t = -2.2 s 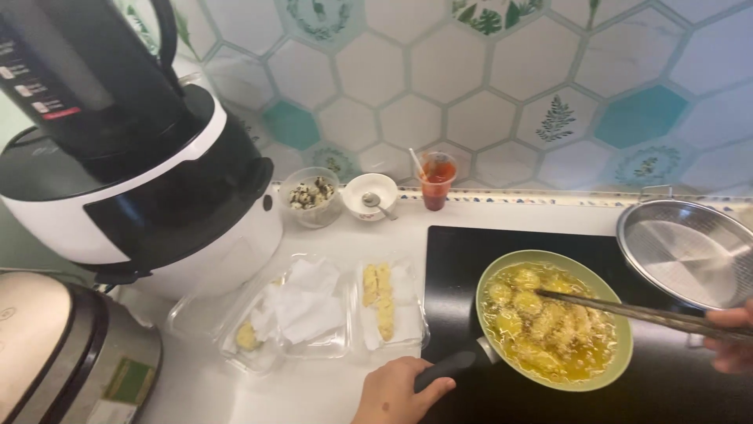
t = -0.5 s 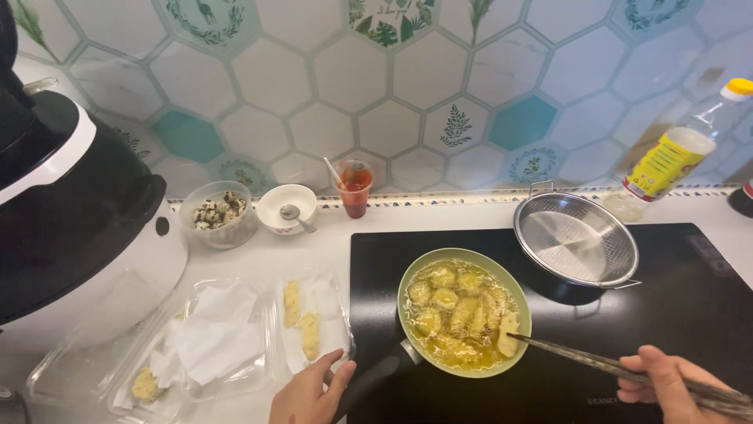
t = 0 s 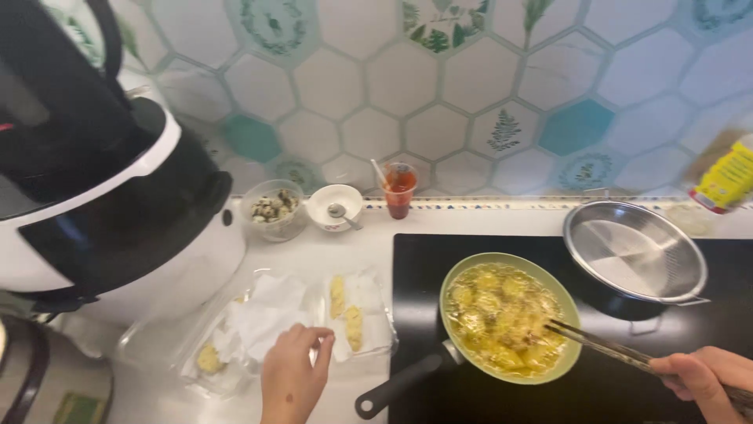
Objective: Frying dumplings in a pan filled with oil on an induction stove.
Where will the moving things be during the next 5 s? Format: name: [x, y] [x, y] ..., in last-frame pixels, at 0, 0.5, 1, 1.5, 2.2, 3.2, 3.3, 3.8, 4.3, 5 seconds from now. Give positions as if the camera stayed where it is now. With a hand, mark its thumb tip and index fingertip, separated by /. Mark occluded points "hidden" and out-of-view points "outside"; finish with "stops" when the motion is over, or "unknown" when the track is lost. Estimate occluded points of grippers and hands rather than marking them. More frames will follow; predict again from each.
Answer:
pair of dark chopsticks: [647, 362] [580, 303] [662, 339] [665, 344] [687, 380] [660, 385] [659, 386] [679, 395] [654, 396] [604, 382]
clear plastic clamshell box with paper liners: [318, 316] [315, 322] [295, 313] [302, 315] stops
left hand: [330, 341]/[327, 336] [262, 335]/[231, 310] [270, 302]/[236, 265] [429, 372]/[410, 346] [425, 374]/[414, 344] outside outside outside [408, 364]/[395, 342] [412, 366]/[399, 347]
right hand: [681, 357]/[664, 363] [573, 299]/[568, 295] [660, 327]/[647, 328] [705, 330]/[666, 334] [747, 374]/[695, 373] [721, 385]/[669, 379] [723, 388]/[669, 381] [744, 399]/[686, 391] [717, 389]/[669, 399] [610, 382]/[599, 366]

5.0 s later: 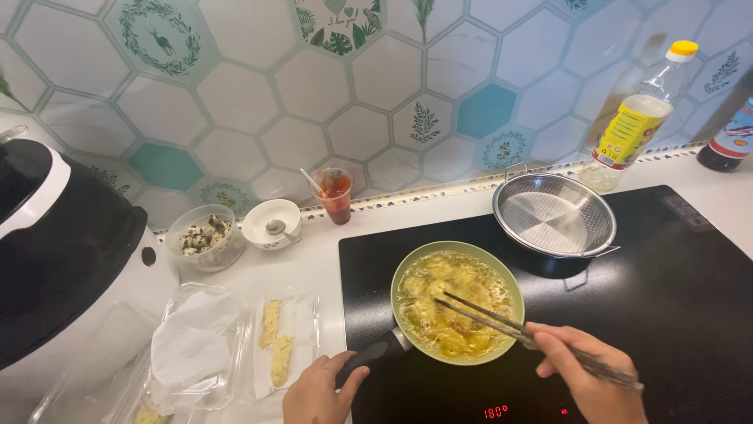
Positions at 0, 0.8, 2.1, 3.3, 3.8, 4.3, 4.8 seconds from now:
pair of dark chopsticks: [539, 342] [458, 329] [508, 279] [492, 337] [544, 295] [534, 325] [536, 331]
right hand: [543, 340]/[533, 327] [443, 342]/[442, 331] [528, 254]/[501, 270] [481, 359]/[475, 332] [573, 271]/[545, 289] [525, 323]/[520, 320] [522, 342]/[514, 327]

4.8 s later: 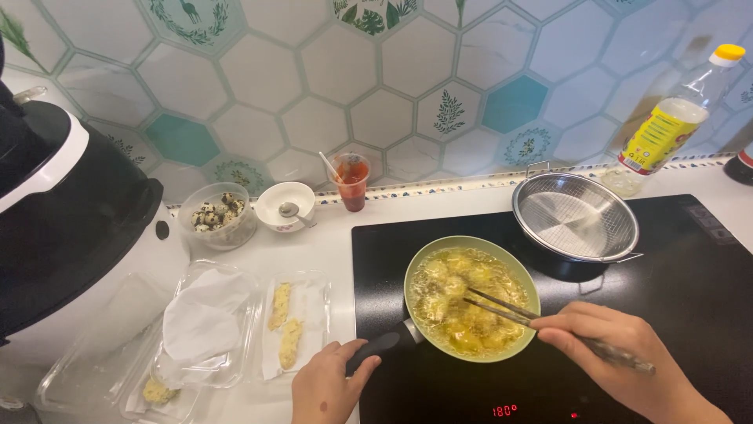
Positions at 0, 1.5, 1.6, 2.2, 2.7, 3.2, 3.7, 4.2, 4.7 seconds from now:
pair of dark chopsticks: [559, 331] [554, 325] [570, 340] [554, 361] [565, 354] [591, 335] [586, 339] [537, 374] [553, 354]
right hand: [544, 340]/[536, 325] [562, 319]/[541, 315] [566, 341]/[553, 333] [544, 369]/[542, 365] [580, 335]/[569, 353] [637, 308]/[593, 331] [598, 322]/[576, 331] [523, 394]/[519, 374] [545, 374]/[538, 351]

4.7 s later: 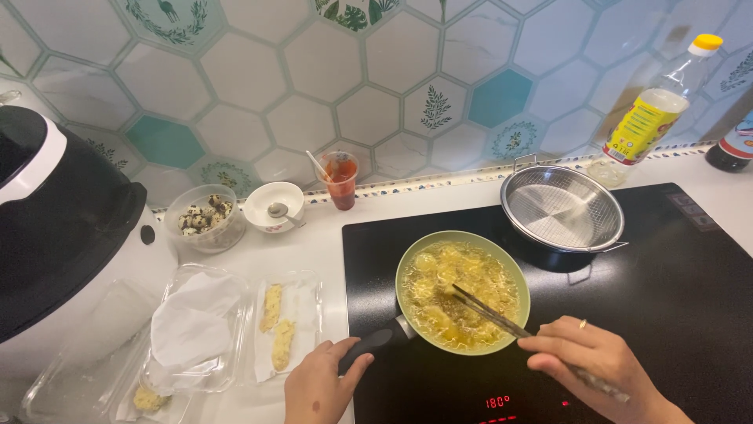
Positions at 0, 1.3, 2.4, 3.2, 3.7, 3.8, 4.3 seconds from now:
pair of dark chopsticks: [539, 344] [550, 343] [552, 281] [591, 286] [523, 288] stops
right hand: [532, 364]/[525, 342] [555, 336]/[542, 340] [560, 275]/[546, 272] [597, 265]/[580, 274] [513, 306]/[504, 294] [513, 299]/[506, 289] [512, 310]/[505, 297]

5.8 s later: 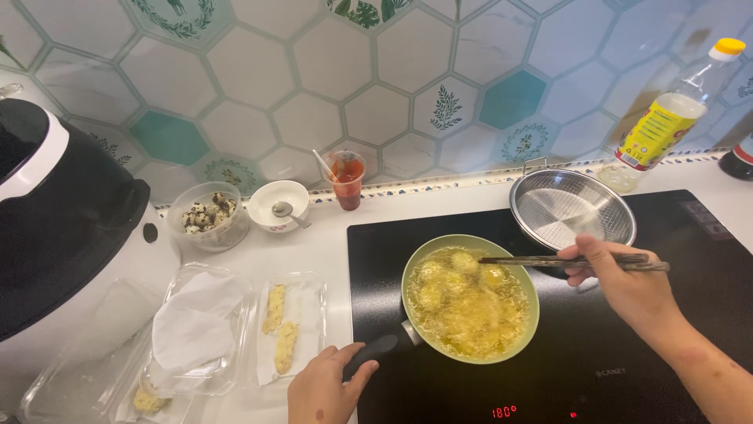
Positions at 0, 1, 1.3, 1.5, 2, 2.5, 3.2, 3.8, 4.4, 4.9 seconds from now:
pair of dark chopsticks: [574, 263] [493, 310] [493, 320] [493, 323] [506, 303] [546, 264] [565, 295] [589, 296] [596, 309] [587, 301]
right hand: [581, 244]/[564, 254] [480, 312]/[475, 303] [477, 315]/[477, 310] [479, 329]/[479, 322] [506, 301]/[497, 299] [577, 238]/[543, 258] [572, 272]/[554, 285] [590, 273]/[578, 286] [604, 296]/[587, 297] [581, 285]/[574, 289]

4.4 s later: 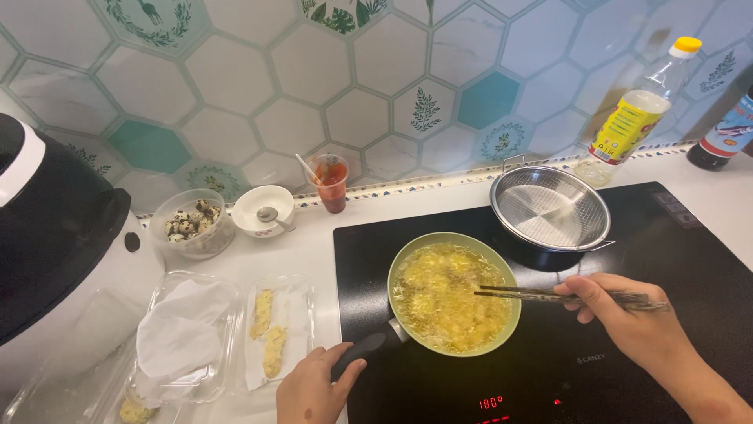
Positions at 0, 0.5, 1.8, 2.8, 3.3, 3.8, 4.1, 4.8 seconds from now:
pair of dark chopsticks: [571, 298] [562, 291] [580, 318] [558, 325] [580, 308] [577, 313] [582, 304] [561, 346]
right hand: [577, 285]/[562, 287] [555, 276]/[550, 280] [590, 311]/[574, 315] [547, 330]/[541, 321] [570, 310]/[572, 302] [560, 311]/[567, 308] [563, 306]/[563, 297] [551, 369]/[539, 349]

